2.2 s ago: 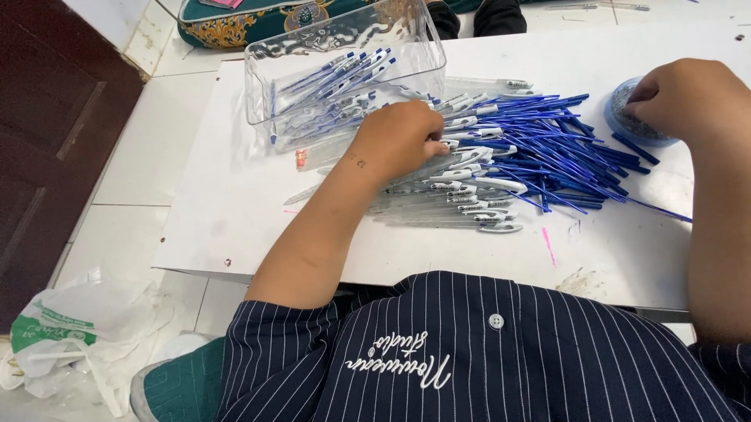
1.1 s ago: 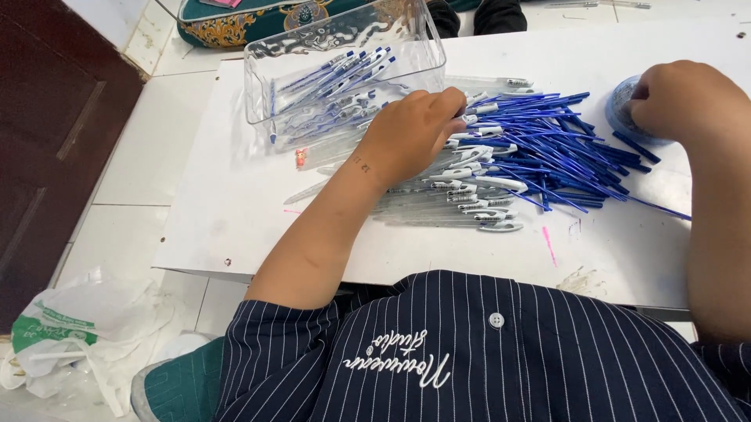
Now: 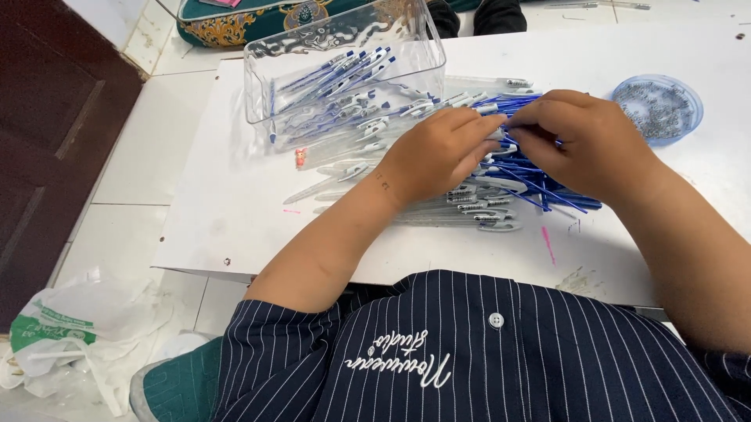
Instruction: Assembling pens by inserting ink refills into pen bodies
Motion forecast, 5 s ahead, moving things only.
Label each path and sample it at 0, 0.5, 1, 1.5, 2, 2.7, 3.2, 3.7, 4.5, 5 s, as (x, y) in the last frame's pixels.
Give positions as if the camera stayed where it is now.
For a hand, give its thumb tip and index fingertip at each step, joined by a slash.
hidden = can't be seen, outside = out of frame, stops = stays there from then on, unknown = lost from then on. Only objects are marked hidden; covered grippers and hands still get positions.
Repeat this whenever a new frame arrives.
clear pen barrel with white clip: (495, 132) (496, 136) (489, 110) (476, 99) (461, 92) (477, 104) (466, 90) (468, 94) (486, 115) (495, 120)
thin blue ink refill: hidden hidden hidden hidden (532, 79) (525, 94) hidden hidden hidden hidden
dark blue pen plunger: hidden hidden hidden hidden hidden hidden hidden (568, 76) (510, 111) (516, 116)
left hand: (493, 149)/(504, 121) (492, 147)/(502, 125) (476, 128)/(493, 104) (467, 115)/(477, 94) (456, 104)/(466, 84) (468, 119)/(479, 95) (462, 106)/(465, 81) (464, 110)/(470, 85) (473, 127)/(488, 109) (480, 134)/(495, 114)
right hand: (522, 132)/(511, 122) (519, 135)/(509, 129) (514, 128)/(528, 101) (540, 126)/(536, 128) (596, 60)/(589, 59) (561, 85)/(567, 37) (584, 128)/(587, 129) (593, 86)/(586, 85) (531, 111)/(525, 106) (517, 122)/(515, 113)

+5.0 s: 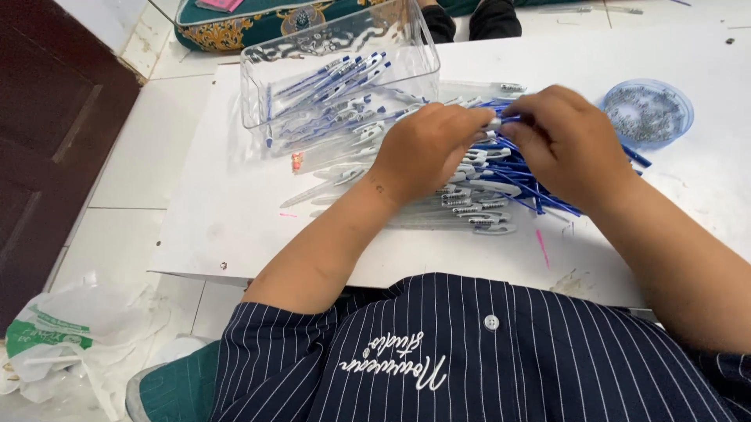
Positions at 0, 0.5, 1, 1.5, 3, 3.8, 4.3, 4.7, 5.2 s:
clear pen barrel with white clip: (489, 123) (499, 129) (506, 129) (495, 123) (503, 122) (498, 121) (506, 130) (502, 128) (363, 40)
left hand: (474, 137)/(490, 117) (480, 142)/(498, 126) (471, 130)/(495, 127) (472, 136)/(487, 119) (487, 145)/(492, 120) (490, 142)/(476, 137) (497, 149)/(483, 142) (495, 149)/(479, 145) (364, 50)/(352, 28)
right hand: (511, 125)/(509, 116) (516, 123)/(528, 142) (514, 110)/(529, 157) (514, 124)/(512, 127) (549, 93)/(546, 140) (549, 89)/(550, 120) (549, 83)/(552, 138) (546, 91)/(541, 131) (635, 28)/(630, 52)

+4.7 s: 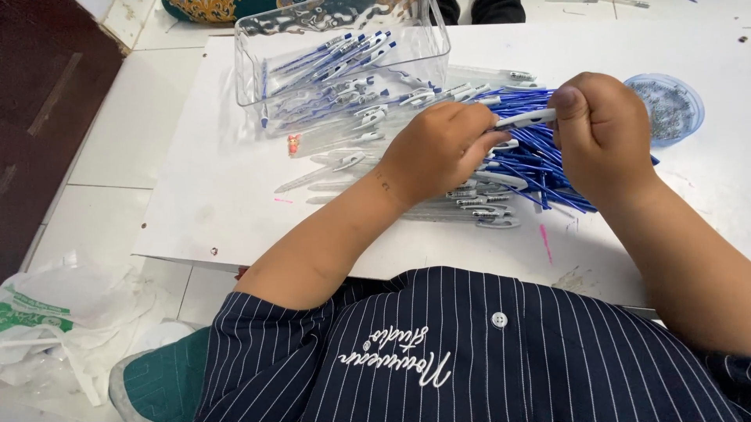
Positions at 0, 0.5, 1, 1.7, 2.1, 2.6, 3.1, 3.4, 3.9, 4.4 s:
clear pen barrel with white clip: (514, 121) (371, 19) hidden hidden hidden hidden hidden hidden hidden hidden
clear pen barrel with white clip: hidden hidden (447, 98) (448, 95) (482, 71) (499, 85) (499, 89) (481, 58) (478, 63) (475, 63)
small metal spring: hidden hidden hidden hidden (613, 46) (559, 77) hidden hidden hidden hidden
left hand: (506, 142)/(490, 137) (372, 31)/(360, 5) (430, 120)/(417, 127) (426, 114)/(424, 112) (419, 106)/(458, 74) (431, 107)/(470, 84) (436, 108)/(471, 91) (434, 95)/(447, 75) (433, 92)/(443, 78) (415, 96)/(443, 77)
right hand: (563, 84)/(553, 126) (655, 23)/(647, 48) (629, 108)/(639, 110) (647, 105)/(646, 105) (624, 55)/(626, 49) (578, 77)/(574, 72) (560, 86)/(551, 72) (559, 103)/(551, 83) (570, 95)/(563, 95) (619, 49)/(608, 46)

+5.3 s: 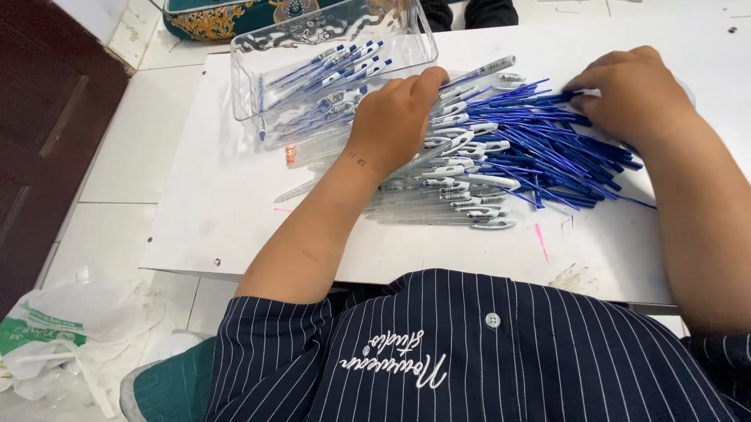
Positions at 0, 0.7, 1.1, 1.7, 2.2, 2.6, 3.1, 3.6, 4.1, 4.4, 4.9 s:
clear pen barrel with white clip: (472, 75) (474, 76) (482, 86) (496, 83) (518, 96) (519, 101) hidden hidden hidden hidden hidden
thin blue ink refill: (467, 77) (467, 80) (475, 88) (480, 87) (499, 98) (500, 105) hidden hidden hidden hidden hidden
dark blue pen plunger: (560, 97) (553, 61) (543, 75) (551, 75) hidden hidden hidden hidden hidden hidden hidden
clear pen barrel with white clip: hidden hidden hidden hidden hidden hidden hidden (431, 107) (436, 104) (448, 98) (459, 86)
left hand: (420, 102)/(438, 88) (416, 107)/(439, 89) (420, 105)/(449, 91) (446, 98)/(454, 98) (461, 110)/(478, 106) (466, 112)/(483, 109) (338, 46)/(340, 13) (412, 124)/(401, 126) (408, 120)/(412, 123) (419, 113)/(424, 105) (426, 107)/(443, 89)
right hand: (580, 99)/(567, 91) (582, 60)/(578, 52) (561, 72)/(560, 68) (567, 73)/(560, 66) (579, 56)/(574, 106) (581, 44)/(574, 108) (642, 15)/(619, 37) (623, 76)/(640, 83) (621, 107)/(628, 105) (620, 107)/(627, 121) (636, 81)/(636, 81)

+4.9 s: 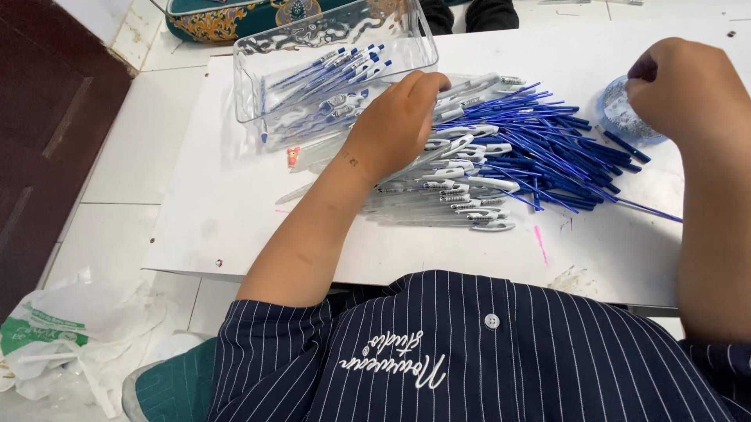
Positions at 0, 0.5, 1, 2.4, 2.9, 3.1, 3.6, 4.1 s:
clear pen barrel with white clip: (460, 89) (460, 95) (464, 102) (487, 103) (493, 113) (498, 110) (480, 92) (468, 78)
thin blue ink refill: hidden hidden hidden hidden hidden hidden (517, 97) (562, 68)
left hand: (427, 110)/(444, 92) (423, 117)/(445, 94) (428, 116)/(446, 104) (448, 120)/(469, 105) (449, 128)/(473, 121) (448, 129)/(477, 117) (456, 113)/(462, 95) (442, 101)/(453, 86)
right hand: (637, 84)/(636, 84) (648, 80)/(632, 92) (603, 135)/(592, 123) (546, 97)/(534, 93) (541, 104)/(534, 96) (566, 70)/(546, 65) (543, 89)/(538, 87) (619, 26)/(615, 34)

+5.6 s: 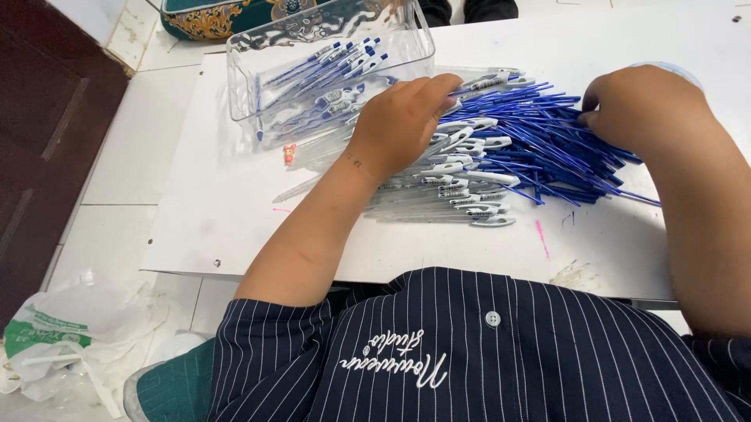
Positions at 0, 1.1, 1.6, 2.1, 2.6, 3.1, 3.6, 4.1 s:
clear pen barrel with white clip: (474, 84) (472, 79) (480, 84) (492, 95) hidden hidden hidden hidden
dark blue pen plunger: hidden (560, 54) (548, 67) (539, 86) hidden hidden hidden hidden
clear pen barrel with white clip: hidden hidden hidden hidden (430, 102) (431, 104) (431, 105) (451, 73)
left hand: (446, 105)/(454, 92) (452, 98)/(456, 78) (458, 106)/(463, 89) (467, 115)/(472, 98) (364, 46)/(361, 9) (409, 120)/(403, 120) (405, 109)/(410, 110) (415, 101)/(426, 94)
right hand: (590, 117)/(590, 111) (598, 44)/(604, 36) (573, 63)/(579, 53) (541, 89)/(541, 84) (601, 33)/(609, 7) (631, 60)/(646, 62) (637, 93)/(641, 88) (655, 48)/(652, 57)

